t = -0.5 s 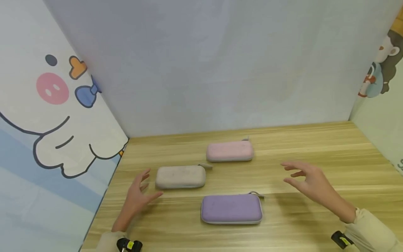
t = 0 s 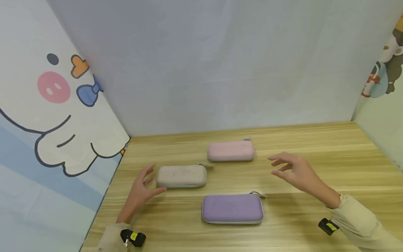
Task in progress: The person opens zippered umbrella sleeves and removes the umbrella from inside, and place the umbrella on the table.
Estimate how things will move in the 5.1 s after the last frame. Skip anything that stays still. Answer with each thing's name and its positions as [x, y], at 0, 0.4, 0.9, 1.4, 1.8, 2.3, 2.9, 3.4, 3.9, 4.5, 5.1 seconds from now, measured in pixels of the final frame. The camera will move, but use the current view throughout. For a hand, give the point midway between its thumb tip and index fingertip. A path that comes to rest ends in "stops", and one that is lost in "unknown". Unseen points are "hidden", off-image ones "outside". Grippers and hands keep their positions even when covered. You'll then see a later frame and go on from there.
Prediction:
right hand: [263, 163] [251, 160] [233, 160] [219, 163] [210, 167] [206, 163] [203, 161] [203, 163] [202, 162] [207, 163] [211, 163]

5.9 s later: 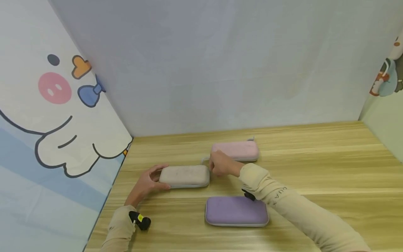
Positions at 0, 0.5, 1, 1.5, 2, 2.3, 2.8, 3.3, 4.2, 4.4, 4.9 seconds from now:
right hand: [214, 168] [213, 170] [214, 172] [214, 174] [212, 177] [211, 178] [211, 180] [209, 182] [204, 184] stops

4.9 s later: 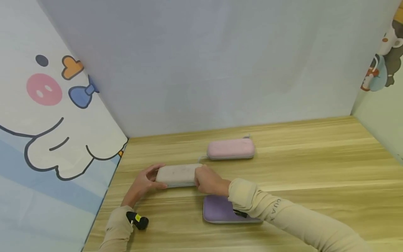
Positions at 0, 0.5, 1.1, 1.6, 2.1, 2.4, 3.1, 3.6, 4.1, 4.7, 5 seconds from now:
right hand: [200, 183] [197, 184] [194, 184] [192, 185] [190, 185] [188, 186] [185, 187] [185, 187] [182, 187] [180, 188] [178, 188]

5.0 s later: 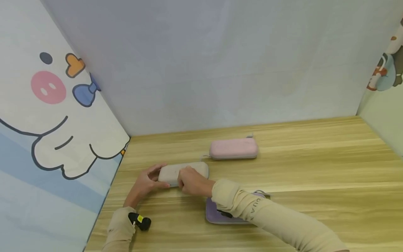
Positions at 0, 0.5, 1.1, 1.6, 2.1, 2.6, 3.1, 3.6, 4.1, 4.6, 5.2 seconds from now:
left hand: [167, 171] [168, 172] [167, 173] [165, 174] [166, 176] [166, 177] [167, 179] [167, 179] [169, 179] stops

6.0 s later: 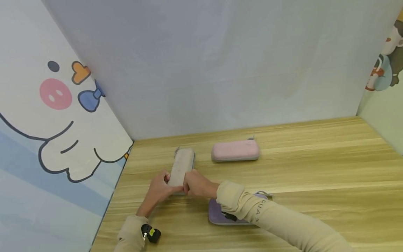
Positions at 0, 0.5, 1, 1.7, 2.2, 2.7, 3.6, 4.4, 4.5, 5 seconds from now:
left hand: [175, 181] [177, 181] [178, 180] [180, 173] [182, 173] [181, 173] [186, 172] [189, 172] stops
right hand: [186, 188] [189, 190] [191, 189] [193, 186] [194, 186] [194, 188] [198, 186] stops

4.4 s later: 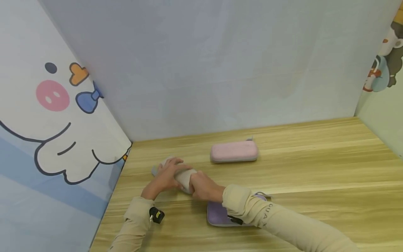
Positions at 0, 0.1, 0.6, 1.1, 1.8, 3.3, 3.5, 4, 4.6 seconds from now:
left hand: [187, 175] [187, 174] [186, 173] [186, 172] [166, 173] stops
right hand: [193, 190] [194, 190] [195, 189] [193, 187] [195, 185] [193, 185] [194, 184] [192, 185] [186, 184]

